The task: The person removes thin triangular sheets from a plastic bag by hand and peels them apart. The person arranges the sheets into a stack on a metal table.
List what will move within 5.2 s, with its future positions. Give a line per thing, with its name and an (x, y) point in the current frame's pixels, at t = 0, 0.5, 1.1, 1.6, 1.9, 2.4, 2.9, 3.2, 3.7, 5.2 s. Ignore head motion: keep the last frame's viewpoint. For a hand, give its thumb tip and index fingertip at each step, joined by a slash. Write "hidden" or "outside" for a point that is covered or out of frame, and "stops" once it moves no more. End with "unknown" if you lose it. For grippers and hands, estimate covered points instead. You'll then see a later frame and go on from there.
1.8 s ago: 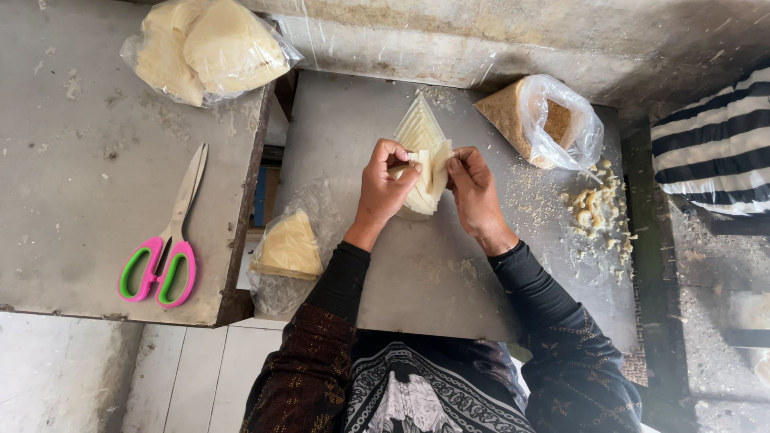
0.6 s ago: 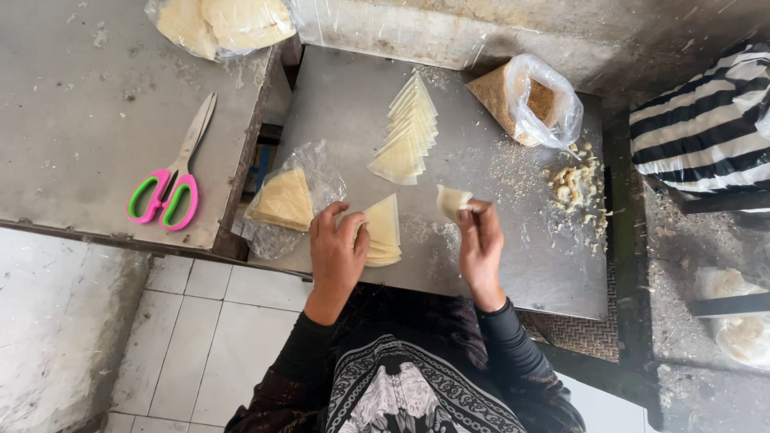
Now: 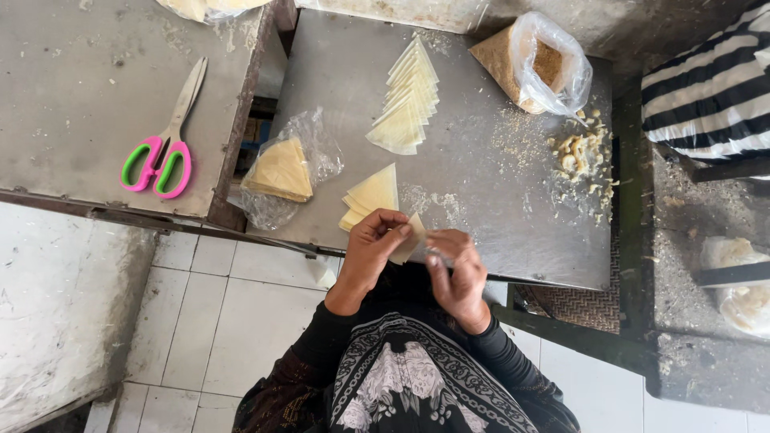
thin triangular pastry sheet: (410, 241) (424, 260) (430, 267) (431, 268) (440, 269) (427, 255) (431, 245) (433, 246) stops
left hand: (407, 229)/(407, 222) (424, 253)/(428, 247) (433, 262)/(432, 252) (430, 263)/(429, 255) (435, 269)/(437, 258) (419, 246)/(424, 240) (421, 256)/(427, 250) (428, 260)/(431, 251) stops
right hand: (424, 252)/(428, 242) (434, 257)/(440, 247) (440, 260)/(447, 254) (439, 260)/(447, 260) (450, 257)/(459, 253) (444, 258)/(451, 250) (444, 259)/(448, 254) (439, 264)/(444, 255) (442, 260)/(444, 258) (443, 254)/(446, 254)

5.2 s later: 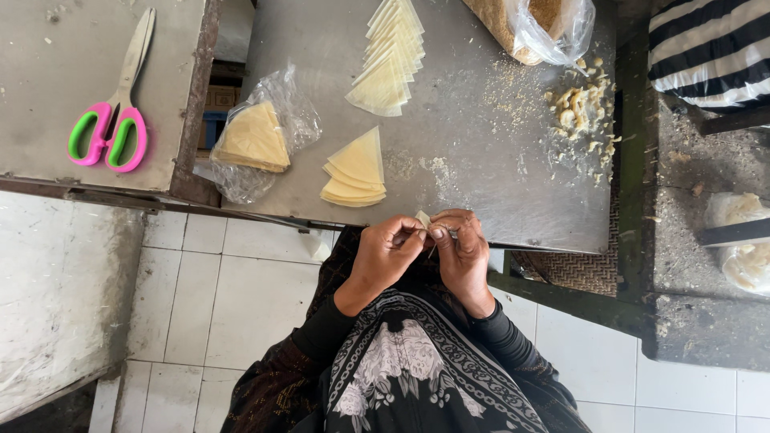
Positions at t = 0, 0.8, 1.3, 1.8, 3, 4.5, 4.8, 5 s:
thin triangular pastry sheet: (425, 223) (430, 226) (426, 226) (417, 218) (431, 191) (374, 84) stops
thin triangular pastry sheet: hidden hidden hidden hidden (414, 205) (334, 197) stops
left hand: (423, 233)/(423, 230) (422, 233)/(422, 228) (428, 232)/(421, 232) (424, 229)/(413, 221) (377, 208)/(385, 209) (321, 189)/(326, 181) stops
right hand: (433, 226)/(435, 226) (448, 230)/(440, 218) (435, 229)/(434, 224) (440, 230)/(435, 207) (467, 185)/(461, 181) (376, 114)/(369, 94) (366, 124)/(358, 98) (374, 124)/(367, 98)

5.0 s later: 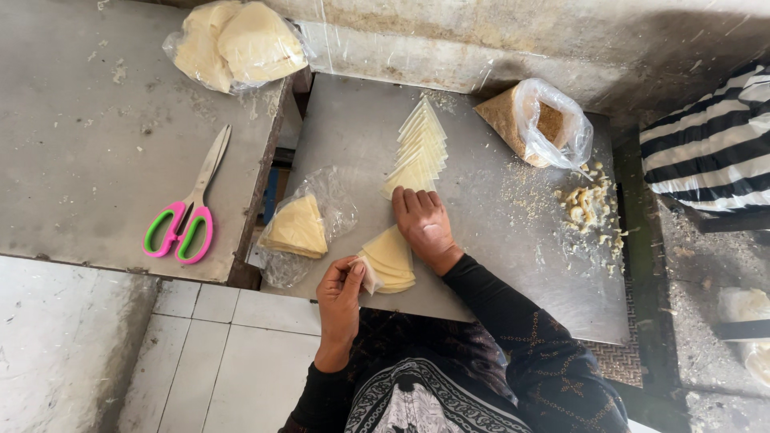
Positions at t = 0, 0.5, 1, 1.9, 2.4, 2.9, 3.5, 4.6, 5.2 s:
thin triangular pastry sheet: (366, 273) (368, 274) (368, 273) (410, 210) (413, 201) (409, 194) (409, 194) (404, 202) (404, 202)
left hand: (358, 266)/(362, 260) (359, 267)/(363, 261) (358, 267)/(362, 260) (394, 205)/(392, 204) (401, 205)/(392, 200) (393, 198)/(387, 199) (394, 196)/(389, 199) (376, 268)/(355, 252) (376, 270)/(368, 261)
right hand: (406, 209)/(401, 188) (407, 207)/(403, 187) (399, 208)/(397, 189) (424, 192)/(418, 185) (422, 182)/(425, 168) (460, 152)/(459, 144) (462, 155)/(459, 151) (400, 256)/(400, 235) (386, 289)/(390, 251)

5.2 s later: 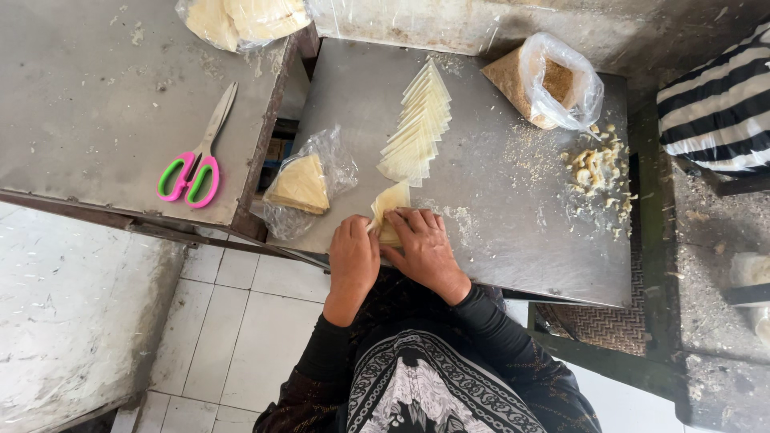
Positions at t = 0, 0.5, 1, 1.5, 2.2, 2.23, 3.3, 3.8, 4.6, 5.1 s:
small stack of triangular pastry sheets: (390, 212) (387, 216) (391, 236) (385, 238) (383, 234) (383, 234) (386, 234) (393, 245) (393, 247) (380, 245)
thin triangular pastry sheet: hidden hidden (410, 214) (445, 180) (406, 159) (406, 159) (393, 174) (402, 174) stops
thin triangular pastry sheet: hidden hidden hidden hidden hidden hidden hidden hidden (396, 226) (440, 153)
left hand: (376, 231)/(368, 222) (383, 225)/(367, 210) (390, 234)/(381, 218) (380, 232)/(376, 217) (377, 229)/(376, 217) (377, 229)/(376, 216) (379, 227)/(379, 219) (385, 228)/(393, 228) (394, 235)/(386, 227) (374, 232)/(370, 226)
right hand: (384, 248)/(388, 210) (393, 250)/(390, 216) (413, 218)/(407, 212) (456, 179)/(449, 171) (408, 177)/(401, 170) (406, 181)/(399, 172) (403, 186)/(402, 176) (393, 240)/(400, 217) (414, 223)/(412, 217) (448, 152)/(446, 148)

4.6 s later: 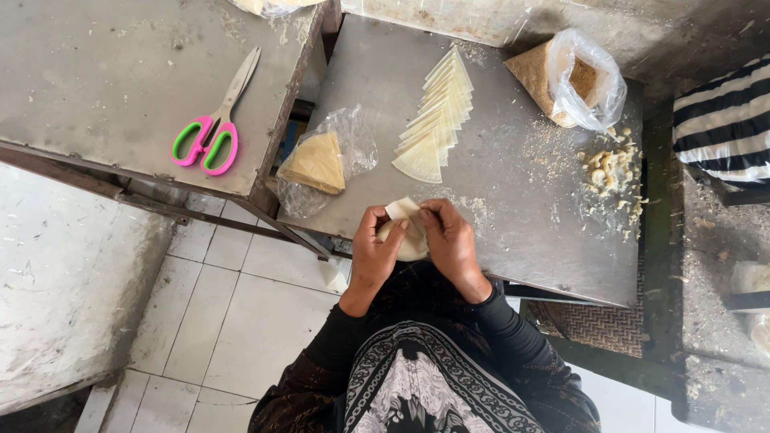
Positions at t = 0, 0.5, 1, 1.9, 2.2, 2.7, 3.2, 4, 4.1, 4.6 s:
small stack of triangular pastry sheets: (405, 233) (392, 231) (391, 230) (393, 223) (402, 228) stops
thin triangular pastry sheet: (409, 213) (458, 142) (413, 152) (411, 165) (411, 165) (411, 165) (411, 165) (411, 165) (411, 165) hidden
thin triangular pastry sheet: hidden hidden hidden hidden (403, 208) (433, 184) (417, 196) (444, 199) (453, 168) (412, 165)
left hand: (405, 223)/(397, 214) (384, 218)/(379, 212) (384, 218)/(379, 212) (383, 214)/(388, 208) (397, 226)/(393, 206) (386, 223)/(385, 208) stops
right hand: (425, 212)/(424, 206) (464, 143)/(462, 139) (412, 179)/(407, 164) (395, 223)/(399, 195) (410, 208)/(409, 198) (448, 181)/(450, 167) (447, 205)/(431, 185) (458, 195)/(456, 188) (467, 169)/(466, 165) (425, 175)/(420, 164)

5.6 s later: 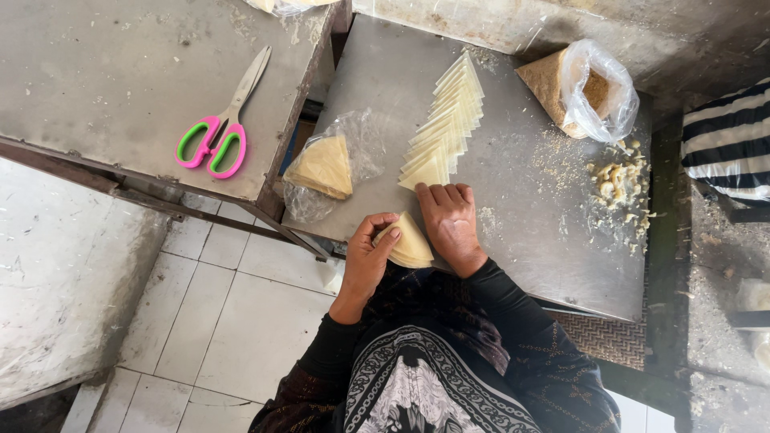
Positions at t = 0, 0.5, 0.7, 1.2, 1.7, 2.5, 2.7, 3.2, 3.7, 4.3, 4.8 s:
thin triangular pastry sheet: hidden hidden hidden hidden hidden (427, 224) (435, 221) (426, 189) (425, 186) (421, 190) (422, 196)
left hand: (398, 230)/(397, 219) (394, 228)/(395, 214) (399, 230)/(398, 211) (409, 239)/(406, 217) (408, 238)/(404, 219) (403, 239)/(397, 222) (395, 239)/(390, 223) (387, 238)/(380, 222) (386, 237)/(381, 222) (389, 238)/(383, 223) (407, 242)/(400, 225)
right hand: (425, 200)/(421, 182) (425, 199)/(425, 185) (419, 241)/(417, 216) (422, 241)/(422, 229) (421, 239)/(421, 229) (433, 225)/(427, 219) (449, 215)/(444, 208) (448, 180)/(449, 181) (423, 208)/(421, 196) (417, 203)/(416, 193) (418, 249)/(421, 232)

